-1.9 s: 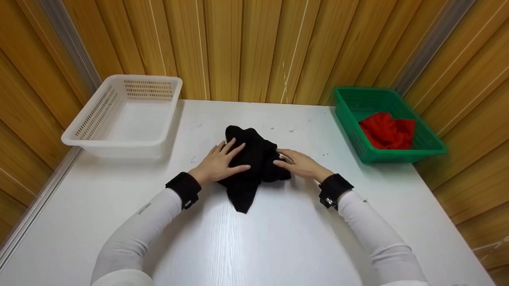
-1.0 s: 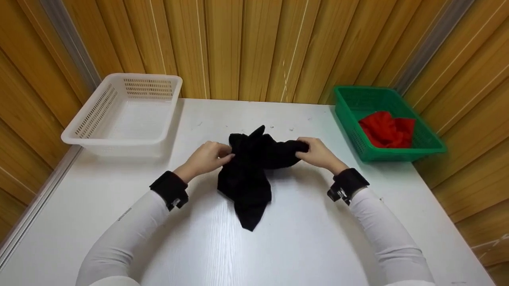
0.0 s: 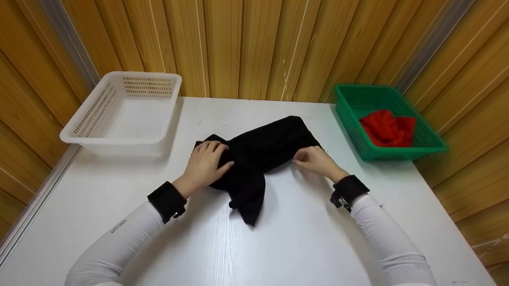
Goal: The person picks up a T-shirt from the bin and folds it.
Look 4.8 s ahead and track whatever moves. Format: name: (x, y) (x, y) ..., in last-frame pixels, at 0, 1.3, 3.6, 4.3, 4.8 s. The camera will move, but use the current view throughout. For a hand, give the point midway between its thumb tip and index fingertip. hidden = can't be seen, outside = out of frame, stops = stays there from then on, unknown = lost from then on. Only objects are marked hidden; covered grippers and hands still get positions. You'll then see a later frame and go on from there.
black T-shirt: (251, 159) (246, 157) (241, 170) (240, 169) (249, 188)
left hand: (233, 157) (200, 141) unknown
right hand: (298, 163) (327, 138) (302, 169) (301, 171) (323, 162)

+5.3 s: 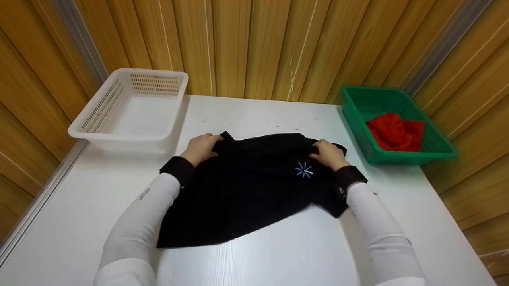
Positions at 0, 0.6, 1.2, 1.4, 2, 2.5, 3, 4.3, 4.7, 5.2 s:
black T-shirt: (251, 183) (255, 160) (262, 182) (264, 184) (265, 182) stops
left hand: (223, 149) (210, 134) (218, 188) (233, 182) (228, 179) (228, 174) (228, 174) unknown
right hand: (315, 152) (333, 145) (335, 174) (317, 176) (318, 190) (324, 167) (317, 159) (299, 155) (318, 153) (316, 160)

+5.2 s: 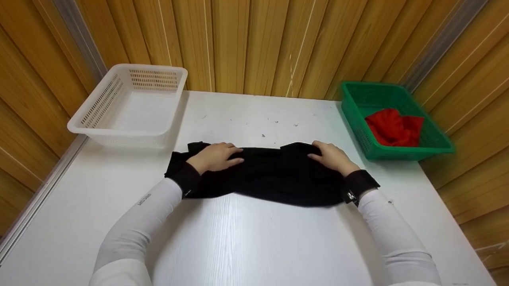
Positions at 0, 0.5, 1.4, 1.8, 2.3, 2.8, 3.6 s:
black T-shirt: (263, 173) (262, 173) (263, 174) (262, 166) (265, 168) (267, 171) (268, 189)
left hand: (245, 161) (220, 162) (196, 168) (190, 142) (209, 151) (224, 171) (200, 192)
right hand: (315, 155) (315, 156) (327, 160) (339, 150) (335, 154) (324, 165) (351, 201)

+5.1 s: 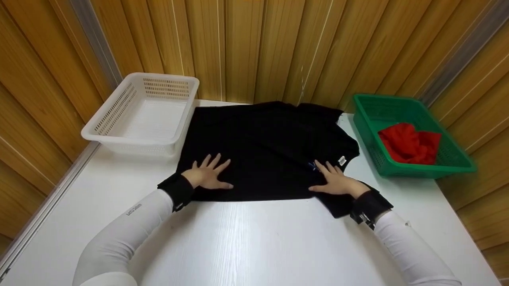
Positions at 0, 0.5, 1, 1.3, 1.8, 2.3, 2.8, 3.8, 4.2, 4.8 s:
left hand: (234, 175) (228, 168) (225, 165) (224, 172) unknown
right hand: (317, 176) (328, 168) (333, 164) (327, 181) (330, 190) (338, 204) (335, 177) (361, 177) (356, 183) (349, 181)

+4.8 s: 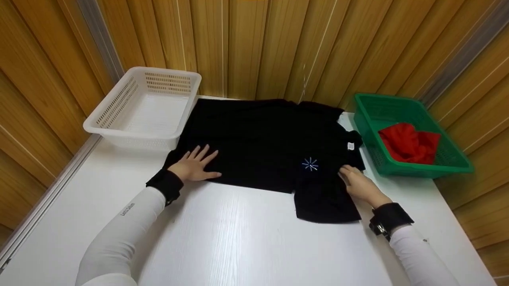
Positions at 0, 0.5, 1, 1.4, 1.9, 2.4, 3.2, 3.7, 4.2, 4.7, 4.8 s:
right hand: (348, 179) (352, 178) (373, 185) (351, 199) (358, 191) (354, 189) (322, 180) (325, 191) (329, 203) (332, 219) (333, 217)

